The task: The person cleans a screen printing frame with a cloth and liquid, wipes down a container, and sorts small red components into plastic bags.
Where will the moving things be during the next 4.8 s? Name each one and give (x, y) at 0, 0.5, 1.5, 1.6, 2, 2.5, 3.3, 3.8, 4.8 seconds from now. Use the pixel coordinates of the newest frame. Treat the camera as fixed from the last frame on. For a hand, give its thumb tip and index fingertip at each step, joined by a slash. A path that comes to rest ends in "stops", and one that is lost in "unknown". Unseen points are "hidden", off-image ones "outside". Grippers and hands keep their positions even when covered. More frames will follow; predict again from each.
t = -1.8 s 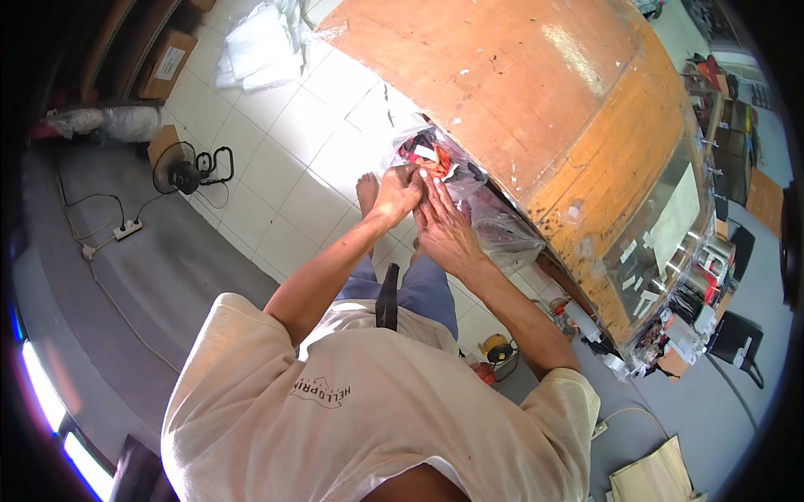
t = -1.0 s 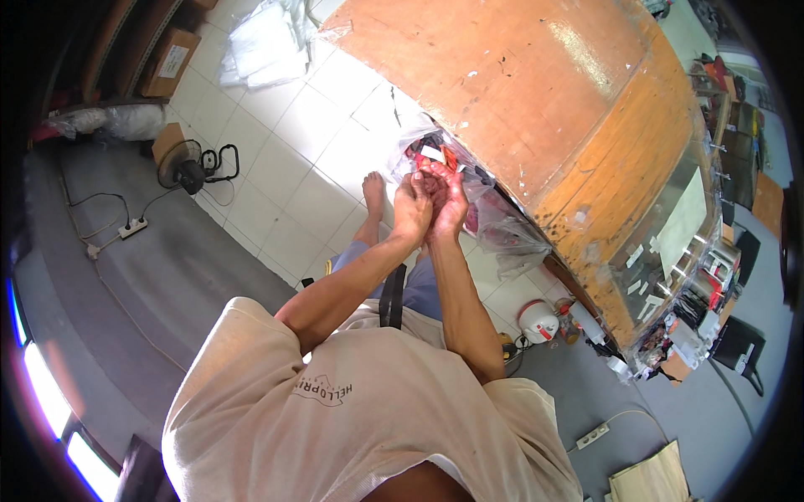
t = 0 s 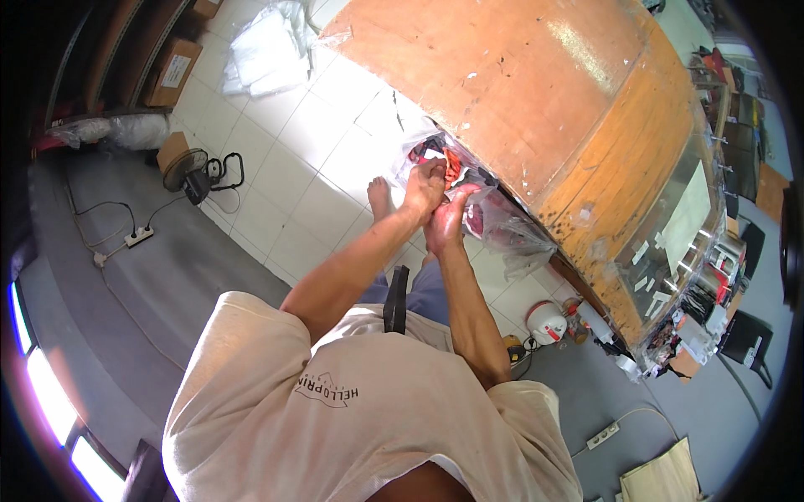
left hand: (445, 171)/(447, 165) (442, 198)/(452, 188) (423, 152)/(432, 165) (423, 152)/(435, 160) (403, 155)/(430, 164) (394, 179)/(405, 181) (447, 198)/(453, 172) (436, 180)/(439, 171) (424, 183)/(427, 193)
right hand: (477, 191)/(431, 171) (490, 197)/(428, 171) (413, 173)/(435, 163) (419, 171)/(433, 156) (426, 180)/(418, 168) (438, 166)/(430, 163) (435, 208)/(426, 201) (469, 194)/(436, 176) (412, 238)/(403, 210)

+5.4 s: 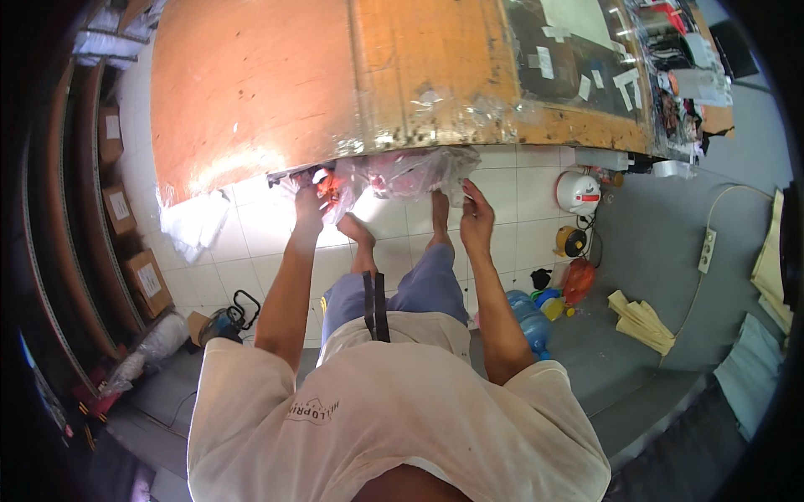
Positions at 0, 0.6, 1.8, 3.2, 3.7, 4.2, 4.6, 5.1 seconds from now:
dark cloth rag with red and white parts: hidden hidden hidden (488, 155) (484, 166) (481, 175) (501, 160) hidden
clear plastic bag of maroon and white fabric scraps: (408, 173) (426, 172) (418, 173) (415, 185) (420, 184) (416, 184) (418, 186) (429, 193)
left hand: (314, 182)/(318, 182) (449, 191)/(440, 187) (485, 198)/(482, 196) (461, 201)/(460, 197) (482, 207)/(481, 205) (477, 203)/(475, 199) (470, 202)/(469, 200) (444, 215)/(428, 208)
right hand: (465, 201)/(465, 184) (467, 189)/(463, 173) (469, 143)/(466, 124) (496, 138)/(504, 141) (450, 150)/(442, 134) (484, 160)/(471, 148) (521, 134)/(516, 114) unknown

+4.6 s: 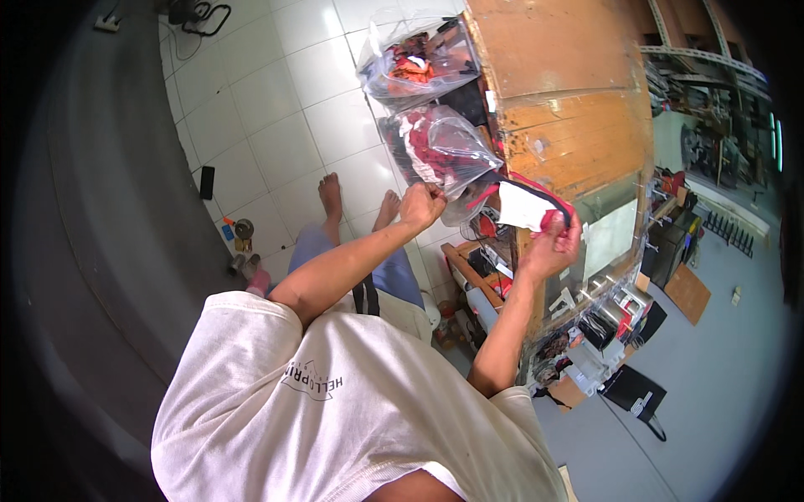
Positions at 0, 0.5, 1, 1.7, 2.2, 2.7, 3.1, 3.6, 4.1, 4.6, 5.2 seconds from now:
dark cloth rag with red and white parts: (528, 205) (710, 315) (621, 242) (606, 205) (642, 230) (644, 241) (649, 250) (648, 258) (629, 254) (631, 253) (639, 255)
clear plastic bag of maroon and white fabric scraps: (440, 151) (452, 159) (521, 198) stops
left hand: (443, 200)/(440, 199) (434, 178)/(429, 163) (519, 130)/(522, 138) (614, 178)/(616, 193) (649, 219)/(640, 235) (647, 228)/(635, 232) (631, 264)/(635, 256) (654, 225)/(662, 248) (649, 237)/(641, 236) (636, 261)/(639, 250) (647, 242)/(642, 252)
right hand: (558, 211)/(568, 204) (725, 364)/(733, 358) (648, 250)/(657, 243) (598, 189)/(600, 190) (646, 227)/(648, 222) (642, 253)/(650, 247) (658, 263)/(666, 258) (659, 263)/(665, 258) (634, 262)/(641, 249) (636, 276)/(638, 252) (624, 264)/(648, 261)

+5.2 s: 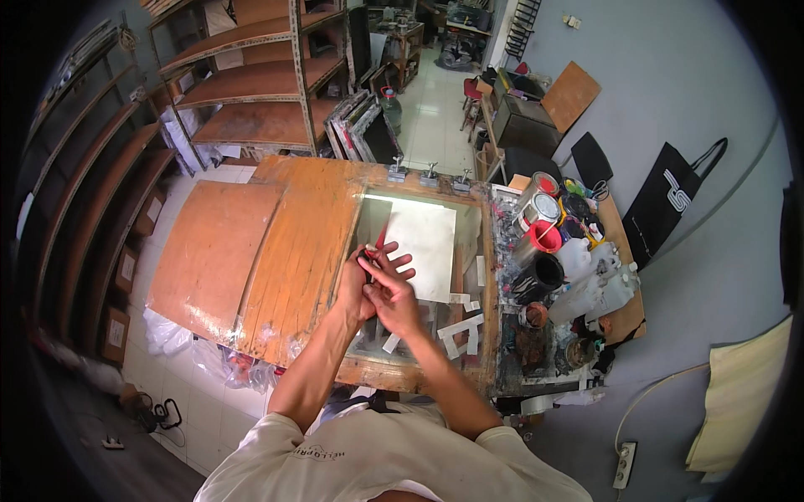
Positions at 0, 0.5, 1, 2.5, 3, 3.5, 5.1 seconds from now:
dark cloth rag with red and white parts: (369, 261) (386, 259) (374, 256) (352, 271) (253, 291) (291, 288) (372, 291)
left hand: (361, 244)/(389, 240) (399, 261)/(389, 245) (378, 243)/(386, 242) (356, 252)/(369, 263) (240, 267)/(257, 275) (276, 263)/(293, 264) (371, 277)/(378, 280)
right hand: (368, 289)/(363, 258) (413, 253)/(386, 251) (384, 244)/(386, 240) (393, 299)/(378, 268) unknown

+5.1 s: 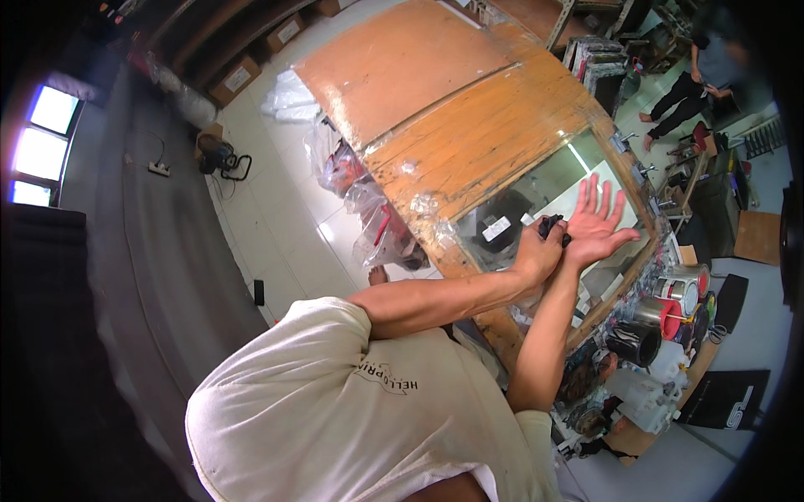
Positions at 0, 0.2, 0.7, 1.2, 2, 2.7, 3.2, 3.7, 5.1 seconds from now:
dark cloth rag with red and white parts: (551, 230) (515, 247) (305, 247) (360, 235) (418, 279) (424, 187) (454, 226) (492, 261) (470, 215)
small crumpled wad of clear tape: (410, 167) (410, 167) (412, 167) (497, 267) (526, 316) (526, 316) (526, 317) (526, 317) hidden
crumpled piece of clear tape: (445, 232) (445, 232) (445, 232) (445, 232) (445, 232) (451, 231) (547, 346) (545, 346) hidden
left hand: (564, 219)/(563, 225) (519, 239)/(520, 242) (318, 232)/(322, 241) (366, 241)/(379, 231) (418, 281)/(437, 266) (430, 196)/(433, 190) (455, 235)/(463, 231) (494, 274)/(502, 263) (484, 196)/(490, 215)
right hand: (636, 233)/(615, 188) (579, 183)/(579, 175) (427, 170)/(428, 162) (497, 270)/(502, 268) (527, 321)/(557, 317) (463, 236)/(466, 236) (542, 349)/(551, 348) (537, 344)/(561, 341) (527, 287)/(532, 276)

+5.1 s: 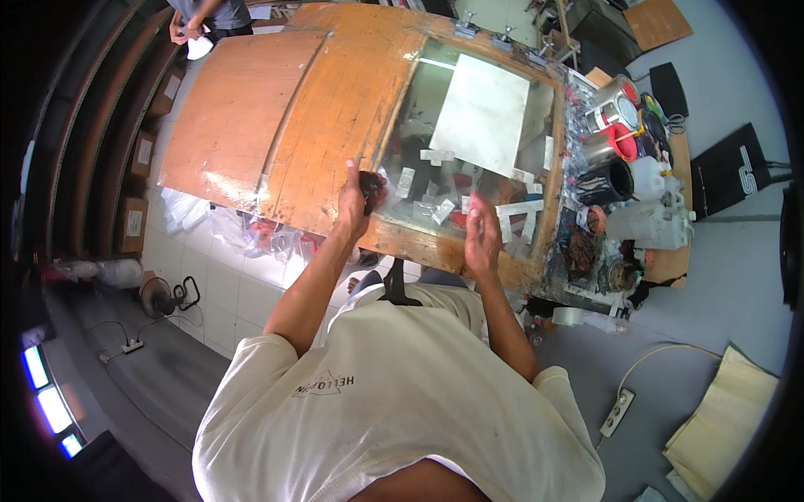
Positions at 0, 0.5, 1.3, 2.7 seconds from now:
dark cloth rag with red and white parts: (371, 191) (378, 151) (289, 156) (311, 169)
left hand: (368, 166)/(388, 177) (352, 145)/(387, 142) (306, 145)/(319, 138) (304, 154)/(329, 165)
right hand: (462, 212)/(461, 198) (370, 146)/(365, 152) (333, 191)/(316, 160) (292, 184)/(306, 179)

